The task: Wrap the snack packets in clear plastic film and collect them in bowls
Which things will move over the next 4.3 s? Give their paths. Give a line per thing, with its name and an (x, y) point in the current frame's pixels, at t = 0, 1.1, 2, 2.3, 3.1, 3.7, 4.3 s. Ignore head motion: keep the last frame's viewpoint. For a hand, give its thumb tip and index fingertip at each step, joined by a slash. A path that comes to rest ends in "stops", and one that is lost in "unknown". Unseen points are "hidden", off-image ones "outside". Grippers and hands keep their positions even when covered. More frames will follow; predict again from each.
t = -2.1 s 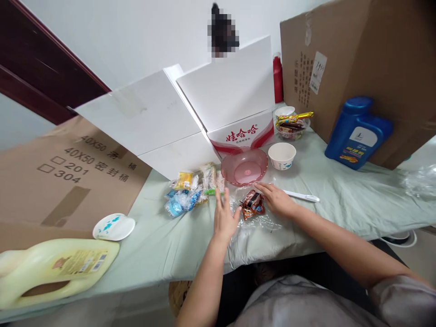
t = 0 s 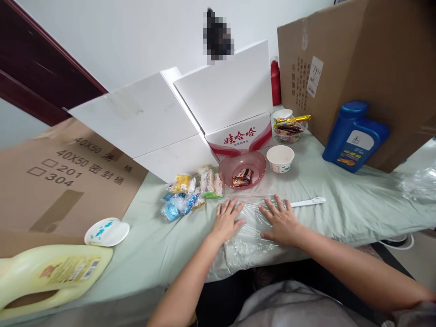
clear plastic film: (253, 234) (261, 237) (260, 228) (256, 225) (267, 233) (273, 227) (269, 234)
left hand: (243, 218)/(244, 204) (227, 245)/(230, 242) (252, 235)/(251, 223) (250, 242)/(244, 216) (233, 240)/(235, 241) (242, 223)/(242, 218) (291, 273)/(287, 239)
right hand: (259, 233)/(258, 207) (296, 237)/(287, 238) (273, 238)/(267, 217) (268, 251)/(264, 221) (306, 233)/(301, 233) (306, 220)/(304, 209) (278, 235)/(275, 233)

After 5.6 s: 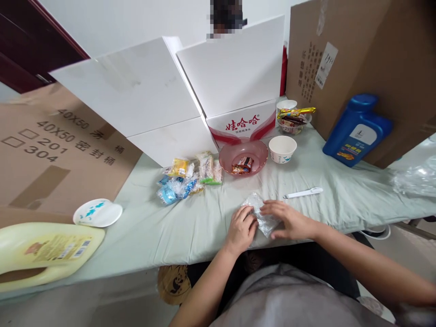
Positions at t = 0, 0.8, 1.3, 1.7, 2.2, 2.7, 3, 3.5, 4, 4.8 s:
clear plastic film: (262, 215) (257, 211) (255, 214) (278, 149) hidden hidden hidden hidden hidden hidden
green-edged cracker packet: (217, 171) (217, 171) (217, 171) (217, 171) (215, 172) (229, 189) (250, 208) (249, 208) (250, 211) (255, 218)
clear plastic film: (217, 171) (217, 171) (217, 171) (217, 171) (215, 172) (229, 189) (250, 206) (251, 206) (250, 209) (254, 210)
white utility knife: (303, 193) (303, 193) (303, 193) (303, 193) (298, 194) (297, 193) (276, 201) (295, 195) (310, 198) (310, 198)
left hand: (255, 221)/(258, 220) (252, 221)/(258, 210) (250, 220)/(251, 213) (252, 221)/(255, 216) (223, 186)/(216, 170) (221, 198)/(226, 189) (245, 219)/(244, 208) (241, 214)/(240, 207) (242, 214)/(240, 208) (227, 208)/(226, 206)
right hand: (269, 229)/(261, 211) (259, 205)/(260, 205) (263, 216)/(256, 215) (275, 147)/(275, 148) (298, 193)/(296, 188) (301, 194)/(296, 190) (280, 205)/(275, 198) (296, 197)/(293, 193) (261, 202)/(257, 199) (279, 198)/(279, 200)

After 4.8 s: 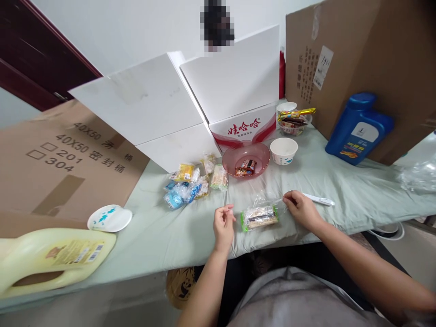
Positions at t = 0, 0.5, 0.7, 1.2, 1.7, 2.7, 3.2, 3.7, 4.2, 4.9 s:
green-edged cracker packet: (260, 218) (256, 208) (254, 212) (254, 212) (251, 212) (250, 202) (252, 199) (237, 191) (242, 147) (252, 159)
clear plastic film: (260, 212) (262, 207) (260, 211) (261, 226) (257, 232) (258, 227) (263, 228) (250, 221) (251, 222) (253, 225)
left hand: (232, 210)/(232, 208) (223, 205)/(221, 206) (212, 212)/(209, 212) (241, 253)/(246, 249) (229, 265)/(234, 257) (246, 215)/(249, 196) (246, 211)/(251, 200) (231, 197)/(234, 194) (236, 157)/(237, 149) (223, 213)/(224, 205)
right hand: (284, 199)/(284, 200) (298, 197)/(299, 200) (299, 200)/(298, 201) (300, 232)/(297, 238) (262, 212)/(258, 194) (265, 223)/(260, 194) (265, 221)/(260, 197) (266, 240)/(258, 210) unknown

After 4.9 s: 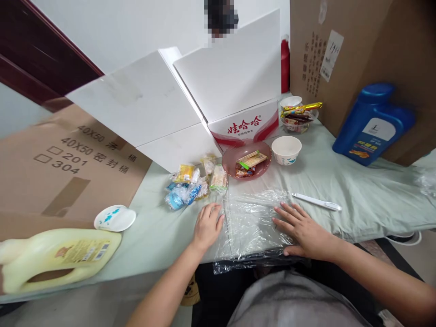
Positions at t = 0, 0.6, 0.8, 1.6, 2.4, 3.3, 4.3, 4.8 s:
clear plastic film: (252, 229) (262, 232) (259, 230) (257, 214) (256, 210) (254, 214) (267, 216) (272, 219)
left hand: (221, 216)/(223, 208) (240, 257)/(248, 252) (240, 249)/(247, 248) (225, 209)/(225, 210) (253, 221)/(250, 202) (224, 215)/(225, 213) (282, 254)/(282, 230) (273, 255)/(280, 236)
right hand: (284, 254)/(272, 221) (302, 254)/(278, 227) (306, 260)/(281, 230) (291, 206)/(286, 201) (261, 222)/(261, 197) (283, 203)/(282, 203) (310, 244)/(291, 239) (283, 233)/(278, 234)

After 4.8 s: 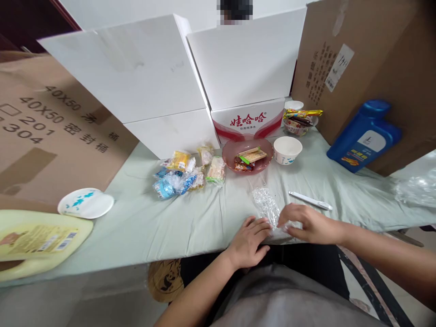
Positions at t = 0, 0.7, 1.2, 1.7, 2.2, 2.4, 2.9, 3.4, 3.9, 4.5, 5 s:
clear plastic film: (271, 213) (268, 206) (264, 209) (261, 207) (256, 201) (256, 200) (259, 194) (284, 149) hidden hidden hidden
green-edged cracker packet: (216, 170) (216, 170) (216, 170) (216, 170) (216, 170) (216, 170) (216, 170) (216, 170) (217, 169) (223, 178) (243, 197)
clear plastic film: (216, 170) (216, 170) (216, 170) (216, 170) (216, 170) (216, 170) (216, 170) (216, 170) (217, 169) (223, 178) (243, 197)
white utility knife: (311, 201) (311, 201) (311, 201) (311, 201) (311, 201) (311, 201) (311, 201) (311, 201) (302, 196) stops
left hand: (269, 249)/(276, 231) (266, 240)/(270, 222) (260, 207)/(263, 206) (259, 208)/(262, 199) (251, 205)/(255, 188) (249, 200)/(254, 196) (248, 202)/(253, 197) (249, 201)/(252, 198) (216, 189)/(221, 176) (227, 181)/(224, 180) (239, 195)/(234, 192)
right hand: (285, 227)/(278, 228) (266, 197)/(264, 189) (268, 239)/(262, 225) (265, 232)/(265, 228) (255, 192)/(255, 192) (255, 190)/(257, 190) (264, 197)/(257, 195) (283, 146)/(280, 145) (302, 202)/(298, 195) (302, 203)/(299, 194) (301, 199)/(295, 194)

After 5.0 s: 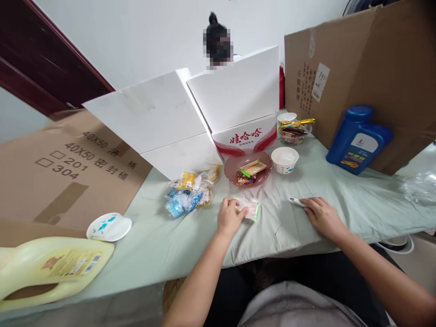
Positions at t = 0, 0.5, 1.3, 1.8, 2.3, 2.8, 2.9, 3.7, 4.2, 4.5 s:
green-edged cracker packet: (248, 210) (255, 211) (258, 212) (262, 211) (256, 220) (268, 202) (271, 198) (242, 160) (246, 163) (246, 163)
clear plastic film: (248, 210) (256, 208) (256, 212) (264, 215) (263, 230) (256, 234) (255, 232) (264, 223) (256, 231) (260, 228)
white utility knife: (300, 203) (271, 204) (323, 206) stops
left hand: (243, 208)/(239, 205) (249, 216)/(243, 206) (235, 212)/(235, 213) (261, 234)/(271, 221) (266, 247)/(265, 247) (243, 239)/(235, 226) (244, 241)/(233, 228) (262, 245)/(256, 221) (266, 244)/(256, 219) (240, 234)/(235, 223)
right hand: (304, 207)/(298, 202) (277, 210)/(267, 206) (276, 202)/(272, 202) (285, 237)/(276, 237) (264, 223)/(257, 211) (275, 210)/(270, 196) (278, 205)/(275, 191) (249, 161)/(246, 150) (254, 223)/(251, 205) (265, 215)/(261, 200)

